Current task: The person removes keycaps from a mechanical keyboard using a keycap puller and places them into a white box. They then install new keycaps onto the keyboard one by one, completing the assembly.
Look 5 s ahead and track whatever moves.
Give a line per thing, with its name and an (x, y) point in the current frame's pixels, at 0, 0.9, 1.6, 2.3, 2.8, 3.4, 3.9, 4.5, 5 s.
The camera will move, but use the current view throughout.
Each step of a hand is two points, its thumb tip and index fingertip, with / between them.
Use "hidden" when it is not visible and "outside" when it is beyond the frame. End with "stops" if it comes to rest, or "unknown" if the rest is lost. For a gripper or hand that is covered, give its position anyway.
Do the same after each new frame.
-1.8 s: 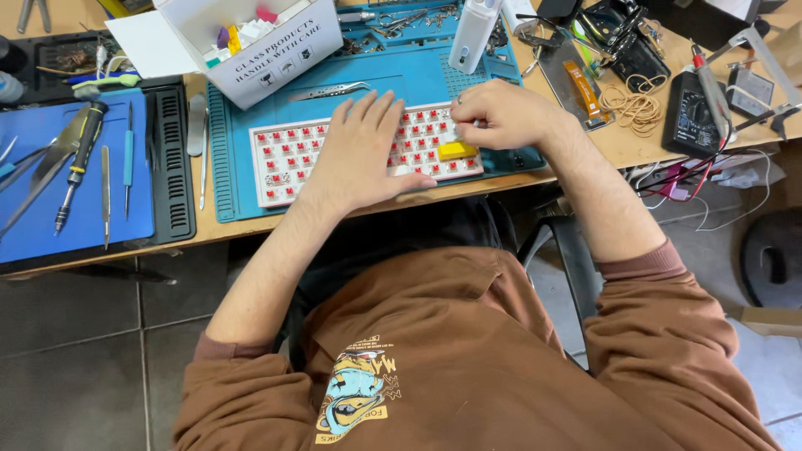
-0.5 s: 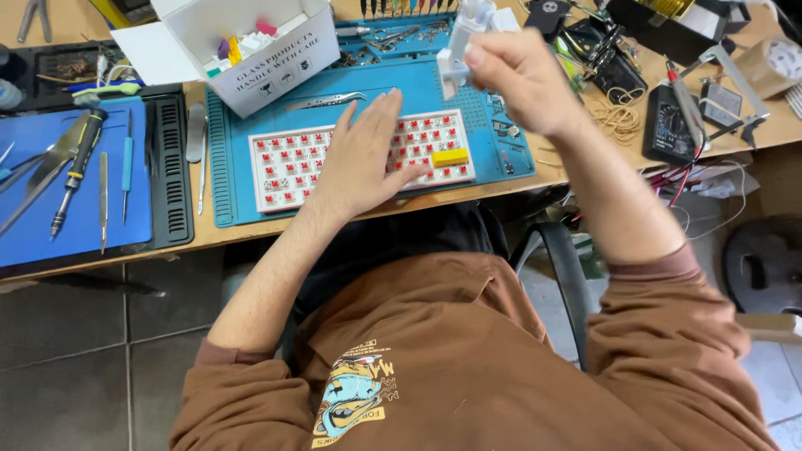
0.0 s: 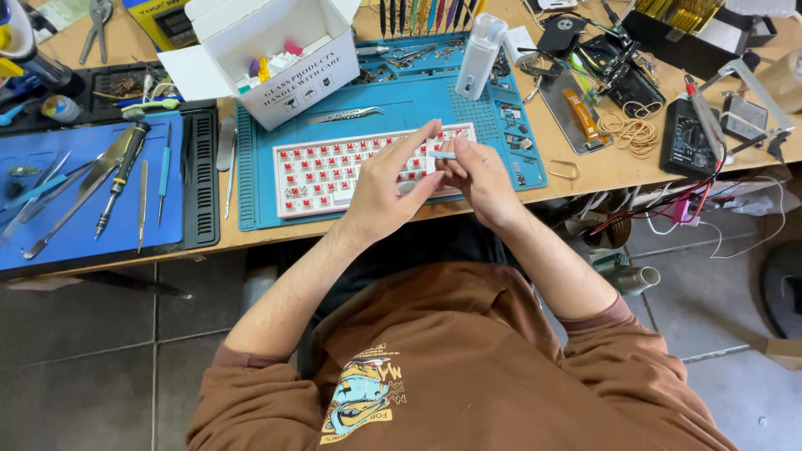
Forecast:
light blue keycap puller: (442, 154) (479, 134) hidden hidden hidden (461, 180) (471, 206) (484, 157) hidden
white keycap: (430, 157) (273, 20) hidden hidden hidden hidden hidden hidden hidden
yellow keycap: (461, 166) (461, 166) (461, 166) (454, 164) (453, 151) (459, 190) (338, 75) hidden hidden
left hand: (443, 173)/(437, 125) (273, 35)/(269, 20) (432, 206)/(414, 126) (457, 198)/(432, 124) (452, 199)/(432, 127) (451, 193)/(451, 178) (328, 83)/(329, 73) (330, 84)/(319, 67) (377, 215)/(356, 133)
right hand: (460, 138)/(461, 178) (486, 124)/(498, 151) (467, 158)/(488, 161) (456, 158)/(466, 162) (464, 153)/(478, 145) (463, 154)/(464, 182) (468, 193)/(499, 197) (492, 143)/(506, 164) (379, 180)/(405, 176)

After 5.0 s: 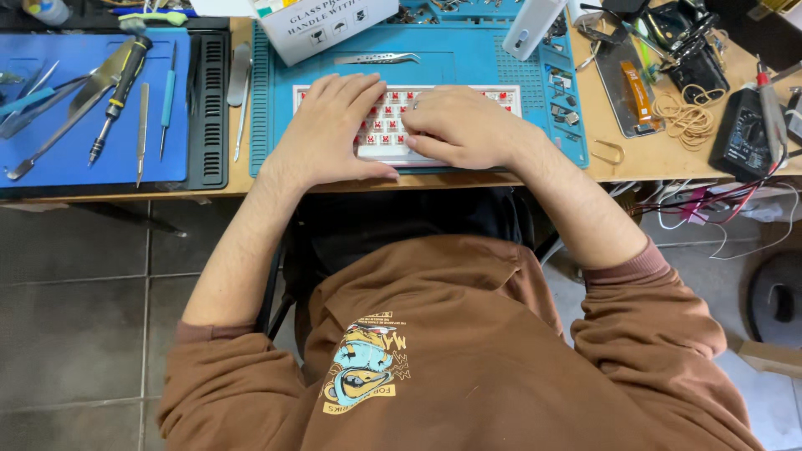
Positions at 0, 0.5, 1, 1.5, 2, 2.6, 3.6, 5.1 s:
white spacebar keycap: (391, 152) (391, 152) (391, 152) (391, 152) (391, 152) (391, 152) hidden (383, 121)
left hand: (397, 180)/(384, 85) (401, 176)/(386, 86) (402, 172)/(387, 85) (397, 177)/(387, 89) (397, 176)/(386, 86) (404, 174)/(387, 84) (381, 180)/(363, 87) (386, 163)/(365, 68)
right hand: (406, 142)/(434, 141) (396, 152)/(421, 145) (396, 154)/(420, 147) (410, 117)/(439, 110) (438, 140)/(465, 136) (429, 149)/(453, 146) (361, 145)/(384, 141) (381, 76)/(410, 88)

